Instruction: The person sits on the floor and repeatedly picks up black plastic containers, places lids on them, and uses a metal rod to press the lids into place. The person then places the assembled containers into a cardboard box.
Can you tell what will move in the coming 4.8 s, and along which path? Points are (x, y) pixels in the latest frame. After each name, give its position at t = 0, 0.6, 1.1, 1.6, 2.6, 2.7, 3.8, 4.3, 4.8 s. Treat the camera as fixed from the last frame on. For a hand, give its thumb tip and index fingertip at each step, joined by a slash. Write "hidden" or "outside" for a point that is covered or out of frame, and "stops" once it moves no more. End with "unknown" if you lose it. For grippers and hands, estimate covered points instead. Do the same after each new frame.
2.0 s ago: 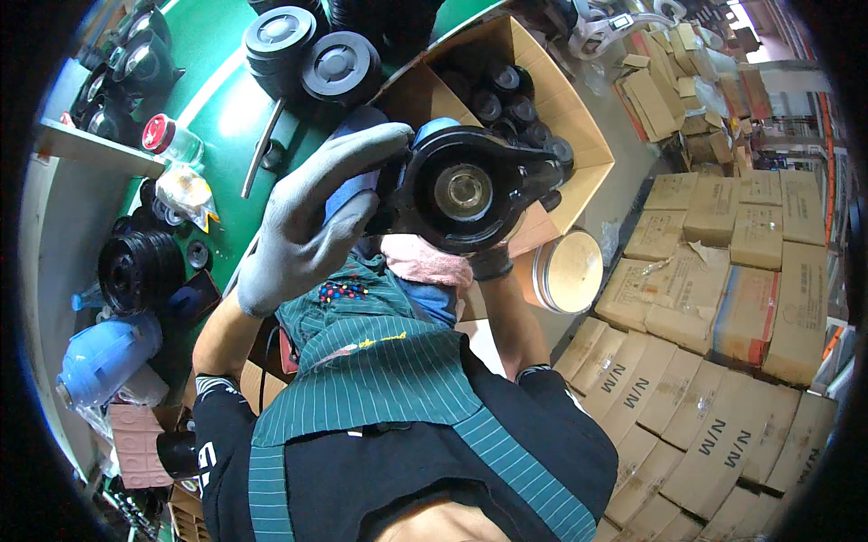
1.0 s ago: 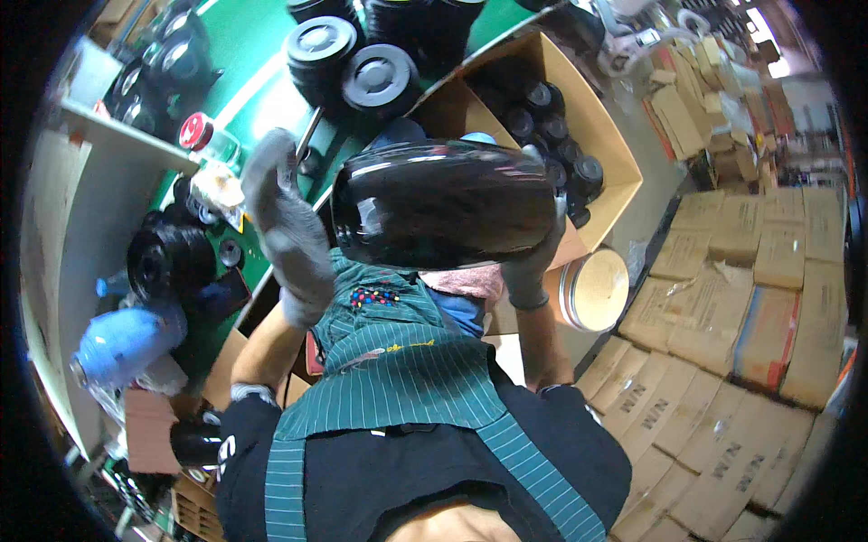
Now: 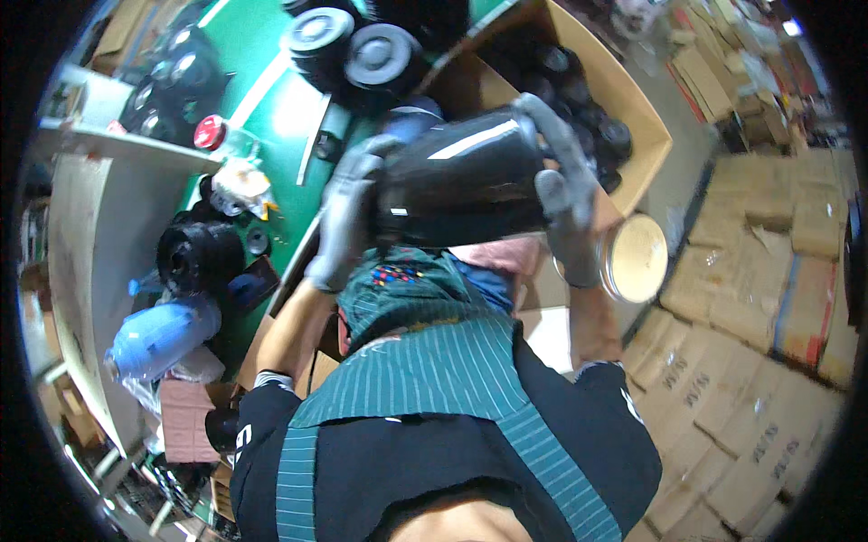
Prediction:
black plastic jug shell: (458, 179) (451, 182) (490, 203) stops
round black base lid: (537, 165) (454, 172) (459, 151) (481, 197) (475, 199) (477, 196) (447, 184) (475, 201) (444, 224)
metal T-handle socket wrench: (316, 138) (327, 132) (465, 102) (467, 145) (464, 149) (464, 147) (343, 134) (463, 153) (448, 176)
left hand: (372, 160)/(390, 137) (329, 157)/(315, 139) (454, 123)/(444, 105) (469, 191)/(441, 133) (459, 175)/(443, 136) (467, 183)/(445, 134) (327, 158)/(325, 143) (462, 195)/(438, 147) (434, 158)/(429, 130)
right hand: (538, 168)/(527, 106) (529, 136)/(493, 108) (549, 95)/(501, 98) (471, 112)/(444, 111) (486, 127)/(462, 115) (477, 123)/(452, 114) (535, 165)/(486, 136) (464, 105)/(433, 101) (490, 139)/(462, 131)

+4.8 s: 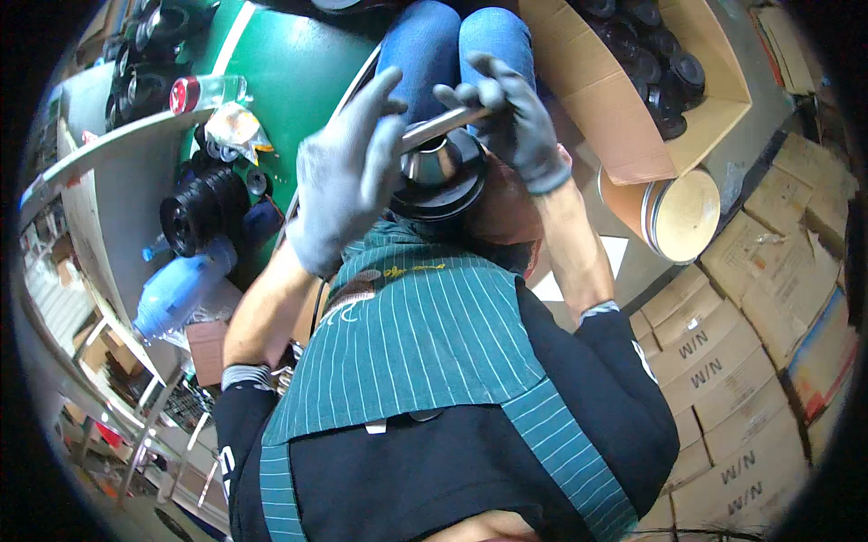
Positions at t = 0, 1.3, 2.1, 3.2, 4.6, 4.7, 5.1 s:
black plastic jug shell: (437, 220) (437, 220) (430, 179) (488, 126) (220, 342) (224, 346) (280, 378)
round black base lid: (437, 183) (448, 149) (441, 128) (344, 93) (329, 86) stops
metal T-handle socket wrench: (434, 131) (297, 81) (280, 96) stops
silvered glass flask liner: hidden hidden hidden hidden (471, 119) (451, 113) (371, 159)
left hand: (400, 121)/(399, 75) (282, 109)/(262, 86) (432, 139)/(429, 103) (298, 105)/(326, 101) (265, 396)/(216, 361) (260, 399)/(241, 374) (296, 402)/(297, 381)
right hand: (503, 71)/(462, 60) (671, 141)/(619, 87) (499, 115)/(465, 77) (571, 160)/(570, 132) (450, 159)/(426, 124) (439, 155)/(407, 125) (368, 185)/(345, 159)

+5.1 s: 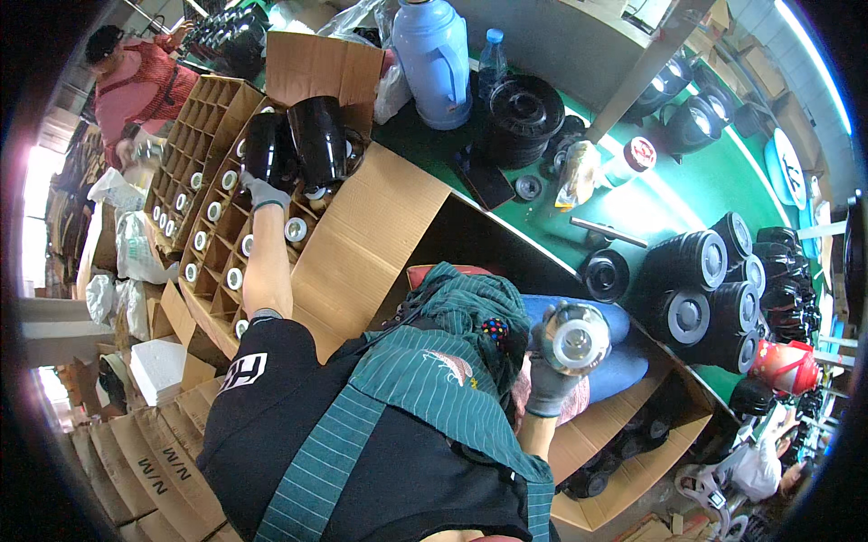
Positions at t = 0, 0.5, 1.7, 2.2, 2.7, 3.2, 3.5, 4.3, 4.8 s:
round black base lid: (605, 275) (605, 275) (605, 275) (605, 275) (605, 275) (605, 275) (605, 275) (597, 297) (582, 346)
silvered glass flask liner: (574, 337) (467, 256) hidden hidden hidden hidden hidden hidden hidden
black plastic jug with liner: (696, 123) (696, 123) (696, 123) (699, 132) (707, 128) (570, 325) (565, 325) (512, 265) (532, 294)
left hand: (240, 172)/(261, 169) (444, 304)/(431, 208) (209, 165)/(190, 172) (687, 151)/(705, 138) (694, 127)/(706, 123) (574, 277)/(625, 276) (525, 293)/(564, 275) (500, 270)/(515, 270) (509, 272)/(521, 280)
right hand: (557, 337)/(567, 308) (535, 253)/(508, 232) (559, 290)/(528, 266) (572, 343)/(556, 311) (624, 363)/(632, 335) (568, 376)/(603, 366) (570, 376)/(599, 365) (589, 302)/(613, 303) (561, 351)/(577, 346)

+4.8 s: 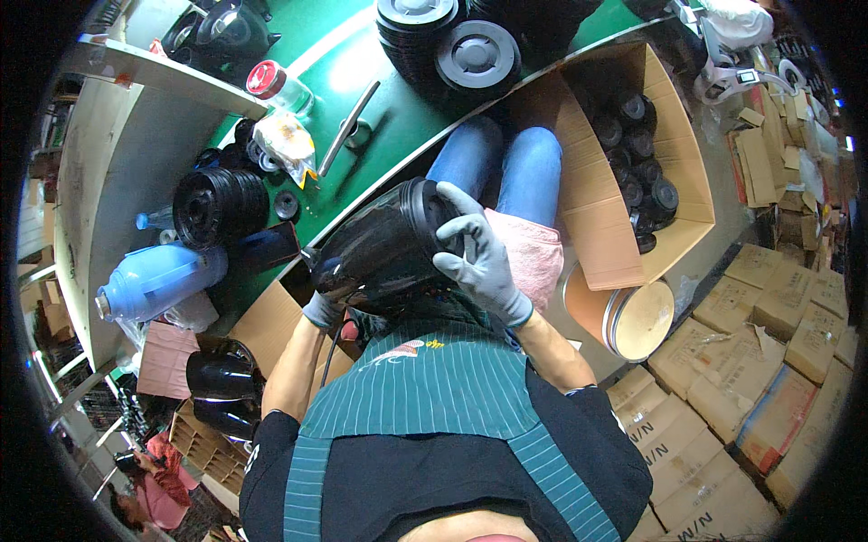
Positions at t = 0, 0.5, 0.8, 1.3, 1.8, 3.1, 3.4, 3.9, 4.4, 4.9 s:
round black base lid: (441, 228) (453, 231) (470, 228) (485, 234) (508, 207) (521, 230) (536, 215) (532, 234) (527, 229) (532, 257)
black plastic jug with liner: (380, 248) (385, 239) (393, 244) (400, 240) (417, 233) (426, 233) (450, 238) (442, 252) (420, 239) (435, 254)
left hand: (353, 262)/(372, 244) (385, 258)/(407, 224) (387, 257)/(411, 225) (360, 236)/(389, 223) (360, 224)/(358, 187) (377, 214)/(387, 185) (387, 224)/(402, 184) (381, 220)/(389, 181) (386, 220)/(398, 183) (394, 235)/(403, 203)
right hand: (431, 262)/(440, 233) (458, 283)/(470, 236) (479, 289)/(499, 233) (486, 302)/(511, 191) (535, 189)/(509, 158) (518, 260)/(514, 166) (531, 177)/(502, 152) (542, 199)/(511, 180) (534, 243)/(534, 169) (531, 302)/(545, 177)

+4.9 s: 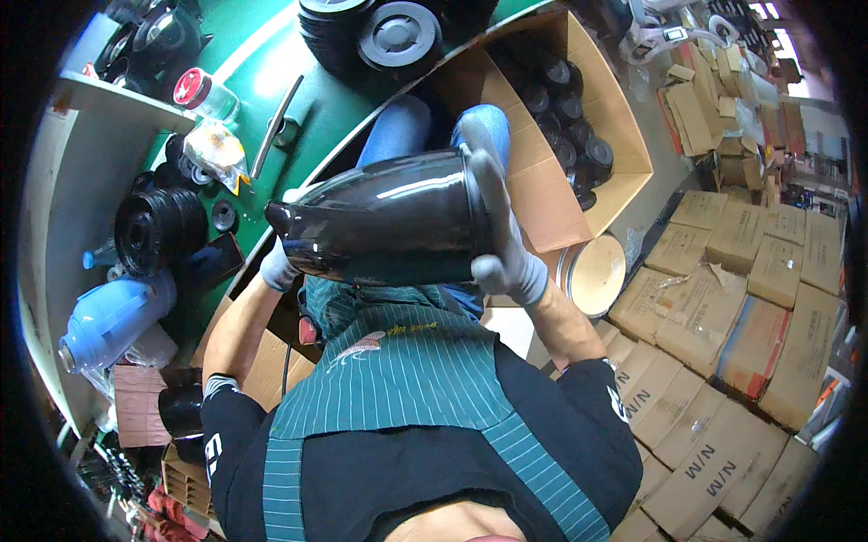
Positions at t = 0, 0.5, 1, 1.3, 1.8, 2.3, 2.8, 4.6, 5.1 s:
round black base lid: (477, 210) (482, 160) (444, 190) (465, 209) (443, 212) (424, 222) (422, 233) hidden hidden
metal T-handle socket wrench: (278, 126) (278, 126) (375, 133) (462, 173) (455, 188) (447, 203) (454, 246) (283, 108) (283, 108)
black plastic jug with liner: (380, 220) (460, 204) (475, 226) (475, 226) (475, 226) (475, 226) (475, 226) outside outside
left hand: (335, 220)/(340, 187) (364, 218)/(380, 180) (349, 163)/(352, 119) (447, 211)/(454, 150) (451, 202)/(441, 128) (537, 161)/(529, 193) (499, 179)/(505, 174) outside outside
right hand: (484, 256)/(480, 134) (479, 186)/(474, 134) (547, 162)/(491, 123) (507, 120)/(473, 101) (492, 146)/(462, 141) (371, 312)/(398, 296) (572, 182)/(504, 169) (536, 108)/(522, 97) (510, 115)/(493, 110)

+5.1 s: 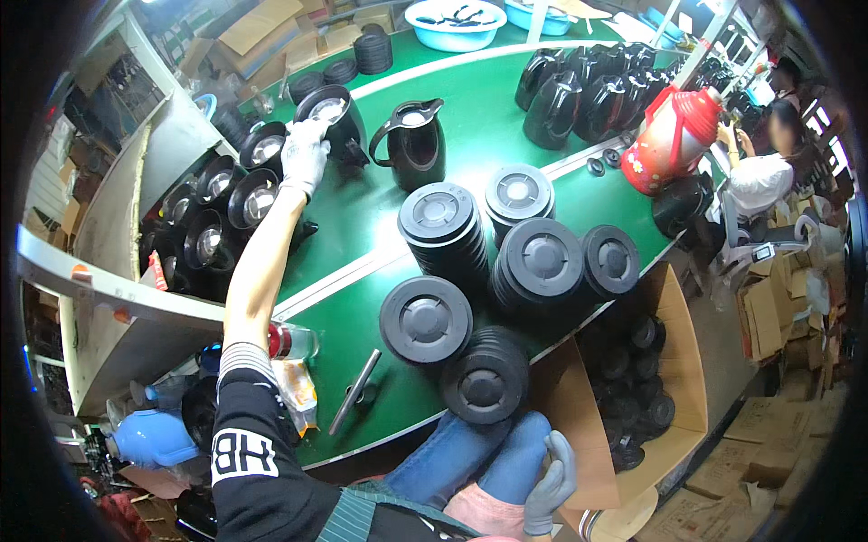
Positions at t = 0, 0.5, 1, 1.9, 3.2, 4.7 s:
black plastic jug with liner: (334, 125) (276, 446) (415, 534) (389, 480) (470, 522) (381, 448)
left hand: (328, 145)/(328, 126) (303, 457)/(297, 445) (282, 495)/(271, 480) (378, 465)/(380, 444) outside/(444, 530) (365, 455)/(392, 443)
right hand: (563, 459)/(553, 439) (349, 471)/(308, 457) outside outside (482, 507)/(489, 488) (460, 392)/(466, 343)

